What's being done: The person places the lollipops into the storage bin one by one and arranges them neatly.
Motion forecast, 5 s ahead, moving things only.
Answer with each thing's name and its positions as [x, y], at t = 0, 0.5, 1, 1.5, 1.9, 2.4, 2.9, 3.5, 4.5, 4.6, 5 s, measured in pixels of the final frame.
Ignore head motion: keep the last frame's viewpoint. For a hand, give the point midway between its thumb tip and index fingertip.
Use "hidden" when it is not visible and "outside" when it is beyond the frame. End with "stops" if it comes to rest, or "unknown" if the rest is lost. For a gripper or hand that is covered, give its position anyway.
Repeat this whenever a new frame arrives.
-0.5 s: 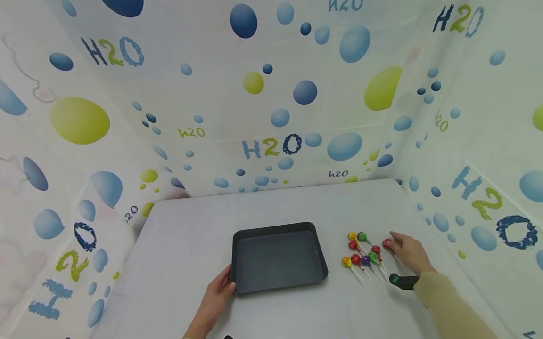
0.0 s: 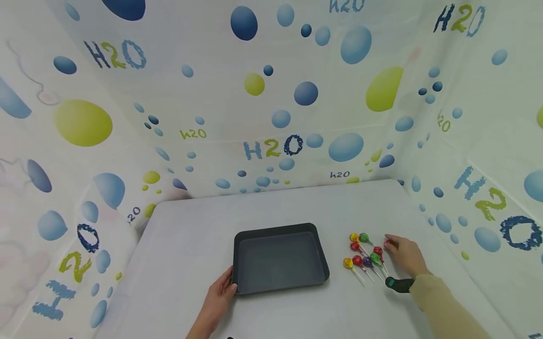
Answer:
red lollipop: [388, 247] [389, 248] [390, 249] [391, 249] [391, 247] [384, 224] [311, 227] [255, 245] [240, 247] stops
right hand: [379, 242] [381, 245] [381, 246] [384, 246] [384, 244] [376, 222] [302, 222] [246, 241] [232, 245] stops

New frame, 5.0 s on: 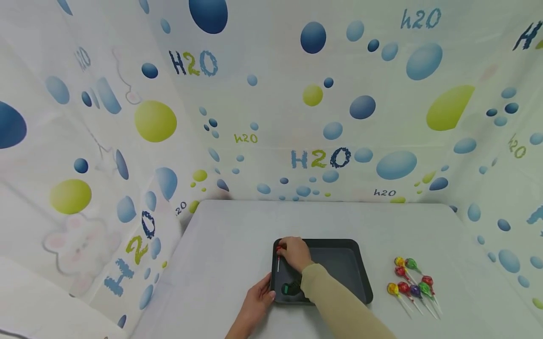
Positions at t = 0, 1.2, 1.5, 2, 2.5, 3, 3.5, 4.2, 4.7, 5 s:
green lollipop: [414, 266] [414, 266] [414, 266] [414, 266] [411, 264] [419, 242] [384, 234] [325, 241] [293, 255] [287, 255]
right hand: [271, 249] [360, 224] [417, 236] [407, 262] [401, 263] [408, 239] [375, 229] [316, 236] [286, 250] [280, 250]

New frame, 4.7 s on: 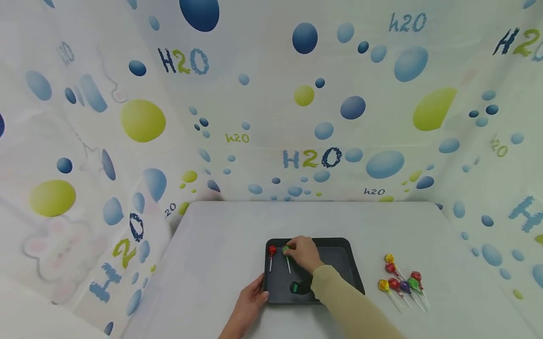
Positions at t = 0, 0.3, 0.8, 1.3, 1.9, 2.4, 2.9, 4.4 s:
yellow lollipop: [391, 261] [391, 261] [391, 261] [391, 261] [391, 261] [391, 261] [391, 261] [371, 238]
right hand: [279, 250] [273, 250] [272, 249] [273, 249] [284, 244] [339, 236] [384, 246] [361, 232]

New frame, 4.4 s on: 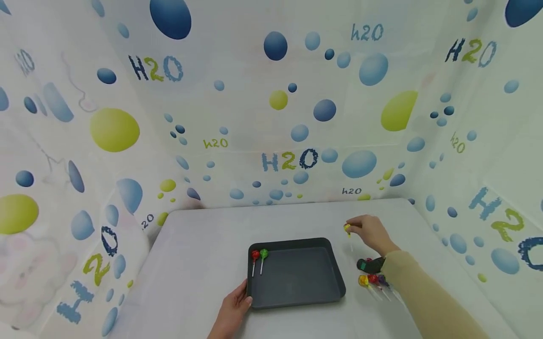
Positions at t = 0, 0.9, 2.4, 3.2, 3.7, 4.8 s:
yellow lollipop: [349, 232] [273, 257] stops
right hand: [339, 227] [266, 252] [265, 251] [267, 249] [295, 239] [361, 258]

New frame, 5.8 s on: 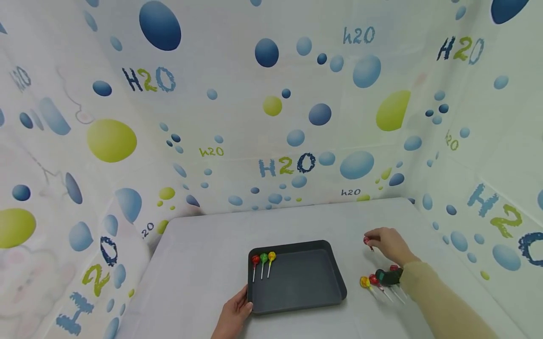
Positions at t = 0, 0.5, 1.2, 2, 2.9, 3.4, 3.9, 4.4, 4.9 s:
red lollipop: [368, 243] [338, 233] [283, 257] [279, 260] stops
right hand: [358, 241] [329, 229] [275, 252] [271, 255] [273, 254] [286, 247] [354, 232] [394, 257] [388, 269]

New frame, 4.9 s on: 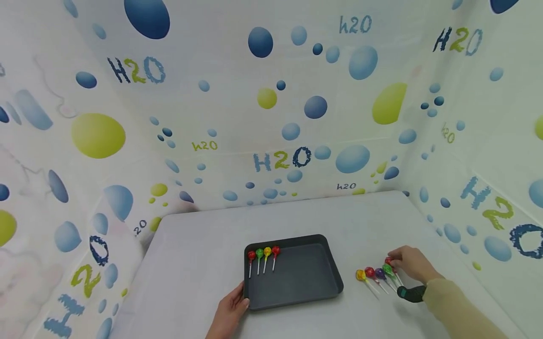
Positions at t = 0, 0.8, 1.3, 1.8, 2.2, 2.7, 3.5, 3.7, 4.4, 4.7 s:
red lollipop: [390, 263] [398, 252] [369, 229] [304, 241] [290, 252] [284, 253] stops
right hand: [382, 262] [389, 249] [361, 226] [296, 236] [283, 248] stops

